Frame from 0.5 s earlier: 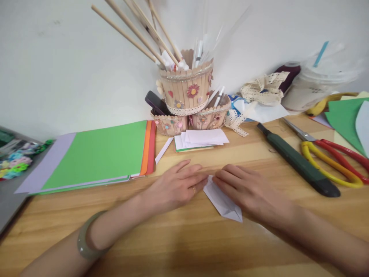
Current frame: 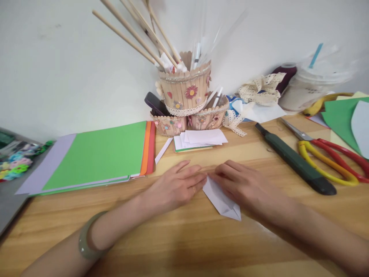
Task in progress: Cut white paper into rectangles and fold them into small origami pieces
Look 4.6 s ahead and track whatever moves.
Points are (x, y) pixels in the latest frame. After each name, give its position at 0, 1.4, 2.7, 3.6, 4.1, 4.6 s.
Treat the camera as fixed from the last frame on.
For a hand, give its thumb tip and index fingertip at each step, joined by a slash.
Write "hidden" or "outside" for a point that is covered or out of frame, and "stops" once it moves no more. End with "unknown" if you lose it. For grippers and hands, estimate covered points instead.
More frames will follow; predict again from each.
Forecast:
white paper piece with folded corners: (221, 199) (208, 177) (209, 175) stops
left hand: (198, 187)/(207, 181) (199, 190)/(197, 188) (198, 181)/(198, 185) (195, 179)/(196, 184) (195, 179)/(194, 184) (197, 179)/(207, 180)
right hand: (218, 185)/(211, 181) (225, 182)/(219, 181) (224, 179)/(225, 184) (222, 174)/(226, 181) (223, 175)/(226, 178) (226, 187)/(213, 181)

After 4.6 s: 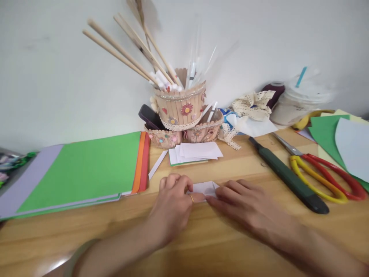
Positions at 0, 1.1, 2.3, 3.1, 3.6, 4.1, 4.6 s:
white paper piece with folded corners: (204, 190) (206, 199) (202, 188) (201, 190) stops
left hand: (192, 196)/(203, 198) (187, 204)/(191, 193) (190, 195)/(189, 198) (192, 199)/(191, 200) (187, 190)/(189, 196) (187, 189)/(185, 193) (187, 188)/(184, 192)
right hand: (222, 207)/(208, 200) (236, 243)/(218, 232) (218, 194)/(210, 186) (216, 189)/(216, 196) (213, 187)/(214, 194) (210, 185)/(215, 189) (209, 184)/(217, 186)

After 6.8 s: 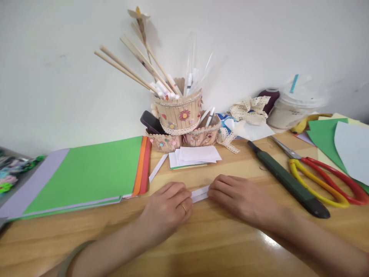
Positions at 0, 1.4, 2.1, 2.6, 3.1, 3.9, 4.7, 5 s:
white paper piece with folded corners: (199, 194) (197, 192) (192, 201) (202, 201) (202, 197) (200, 185) (151, 166) (151, 166)
left hand: (193, 201)/(195, 202) (188, 196)/(186, 194) (197, 200)/(201, 202) (191, 201)/(195, 218) (194, 203)/(204, 198) (177, 189)/(182, 194) (186, 200)/(184, 194) (185, 202)/(188, 195)
right hand: (213, 198)/(210, 198) (208, 185)/(210, 188) (202, 200)/(203, 206) (213, 197)/(217, 205) (221, 191)/(213, 193) (223, 179)/(217, 184) (214, 166)/(208, 152) (215, 168)/(211, 160)

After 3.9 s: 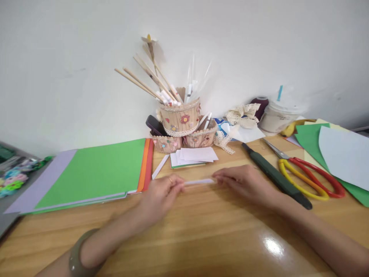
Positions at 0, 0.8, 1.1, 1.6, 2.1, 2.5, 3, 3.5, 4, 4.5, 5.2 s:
white paper piece with folded corners: (199, 182) (154, 166) stops
white paper rectangle: (197, 155) (195, 155) (201, 157) (210, 152) (201, 197) (203, 198) stops
white paper rectangle: hidden hidden (191, 154) (199, 156) stops
left hand: (179, 184)/(183, 189) (186, 195)/(184, 190) (186, 197)/(188, 191) (186, 197)/(189, 192) (188, 197)/(191, 197) (197, 208)/(197, 213) (191, 199)/(193, 201) (189, 198)/(189, 202) (188, 198)/(189, 203) (189, 197)/(188, 202) (187, 196)/(186, 201)
right hand: (219, 175)/(214, 181) (211, 165)/(206, 153) (212, 167)/(208, 160) (220, 161)/(214, 157) (218, 201)/(204, 199) (219, 201)/(212, 201) (218, 188)/(217, 188) (219, 189)/(221, 188) (218, 188)/(222, 189) (219, 188)/(219, 188) (217, 187)/(219, 190)

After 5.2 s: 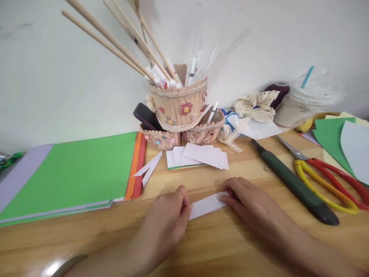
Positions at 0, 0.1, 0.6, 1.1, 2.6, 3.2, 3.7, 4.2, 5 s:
white paper rectangle: (206, 205) (207, 205) (207, 205) (214, 202) (210, 207) (217, 203) (211, 204) (209, 190) (206, 193)
left hand: (186, 204)/(185, 211) (185, 204)/(185, 211) (184, 204)/(185, 213) (191, 215)/(217, 210) (159, 226)/(187, 224) (177, 222)/(204, 212) (175, 232)/(192, 216) (189, 229)/(201, 209) (196, 215)/(211, 207)
right hand: (222, 194)/(224, 197) (223, 194)/(225, 197) (222, 195)/(224, 194) (230, 190)/(228, 193) (231, 197)/(229, 203) (231, 195)/(225, 190) (234, 192)/(227, 195) (235, 204)/(233, 206) (216, 220)/(206, 226)

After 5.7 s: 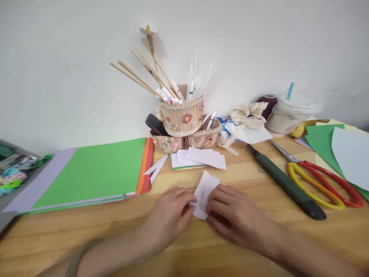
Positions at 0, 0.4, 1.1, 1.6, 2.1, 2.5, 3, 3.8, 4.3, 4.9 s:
white paper rectangle: (204, 195) (201, 193) (201, 194) (202, 193) (200, 202) (204, 220) (211, 221) (210, 222) stops
left hand: (191, 204)/(198, 205) (189, 212)/(195, 206) (190, 228)/(193, 232) (189, 227)/(198, 213) (183, 221)/(190, 207) (187, 202)/(190, 197) (186, 201)/(190, 193) (188, 198)/(191, 193) (189, 198)/(190, 194) (189, 198)/(189, 196)
right hand: (209, 213)/(208, 217) (206, 209)/(208, 215) (204, 205)/(208, 214) (205, 205)/(208, 211) (211, 216)/(202, 217) (205, 224)/(197, 226) (204, 194)/(201, 194) (207, 201)/(200, 199) (205, 201)/(201, 205) (207, 199)/(201, 202)

